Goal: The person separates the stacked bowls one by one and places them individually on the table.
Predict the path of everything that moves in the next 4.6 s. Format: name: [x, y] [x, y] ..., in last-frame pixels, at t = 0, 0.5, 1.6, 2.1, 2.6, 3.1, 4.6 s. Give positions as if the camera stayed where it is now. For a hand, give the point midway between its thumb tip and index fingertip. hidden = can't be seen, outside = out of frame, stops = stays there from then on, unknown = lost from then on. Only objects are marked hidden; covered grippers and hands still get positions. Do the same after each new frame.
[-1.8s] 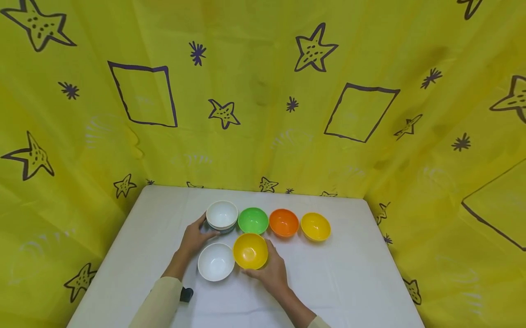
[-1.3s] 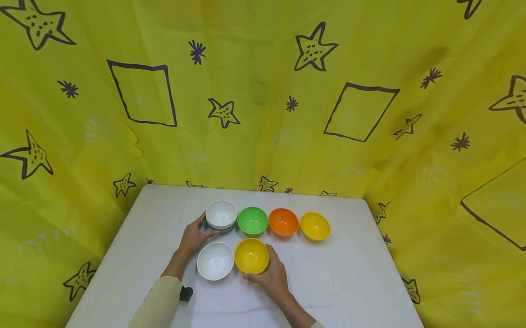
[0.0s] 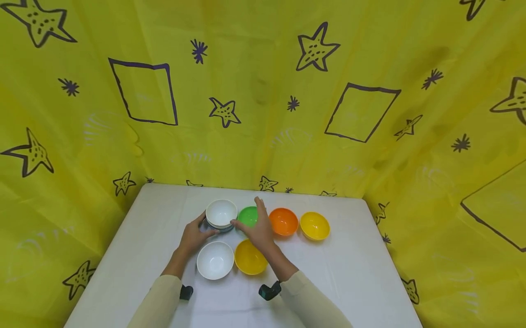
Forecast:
white bowl: [221, 213] [221, 213] [220, 213] [220, 212] [218, 209] [225, 209] [276, 235]
right hand: [248, 209] [238, 203] [227, 215] [225, 215] [225, 211] [231, 211] [280, 238]

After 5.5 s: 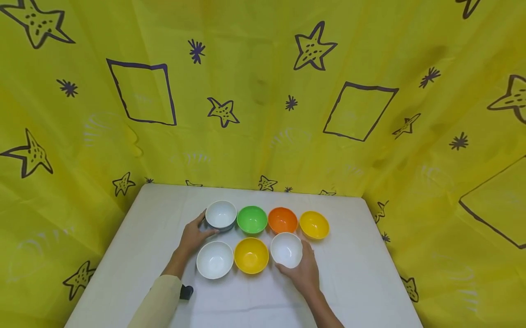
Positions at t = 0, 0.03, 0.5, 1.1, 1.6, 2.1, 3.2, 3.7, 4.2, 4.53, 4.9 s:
white bowl: [286, 250] [286, 250] [286, 252] [299, 247] stops
white bowl: [220, 214] [220, 214] [220, 214] [220, 214] [220, 214] [220, 214] [222, 213] [223, 211] [229, 206] [239, 208] [259, 210]
right hand: [293, 253] [293, 253] [294, 254] [281, 220] [248, 200] [231, 202] [227, 217] [227, 214] [234, 208] [243, 210] [261, 213]

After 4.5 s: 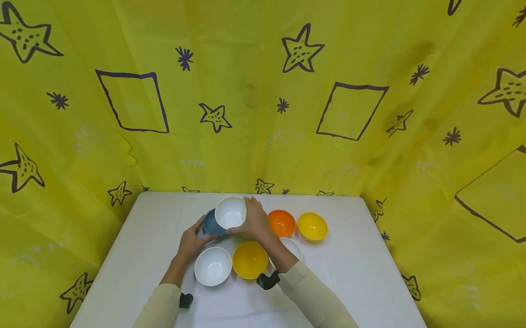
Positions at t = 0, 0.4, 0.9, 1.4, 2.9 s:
white bowl: [231, 213] [250, 215] [291, 225] [320, 242] [317, 255]
right hand: [238, 215] [257, 217] [297, 228] [327, 247] [326, 260]

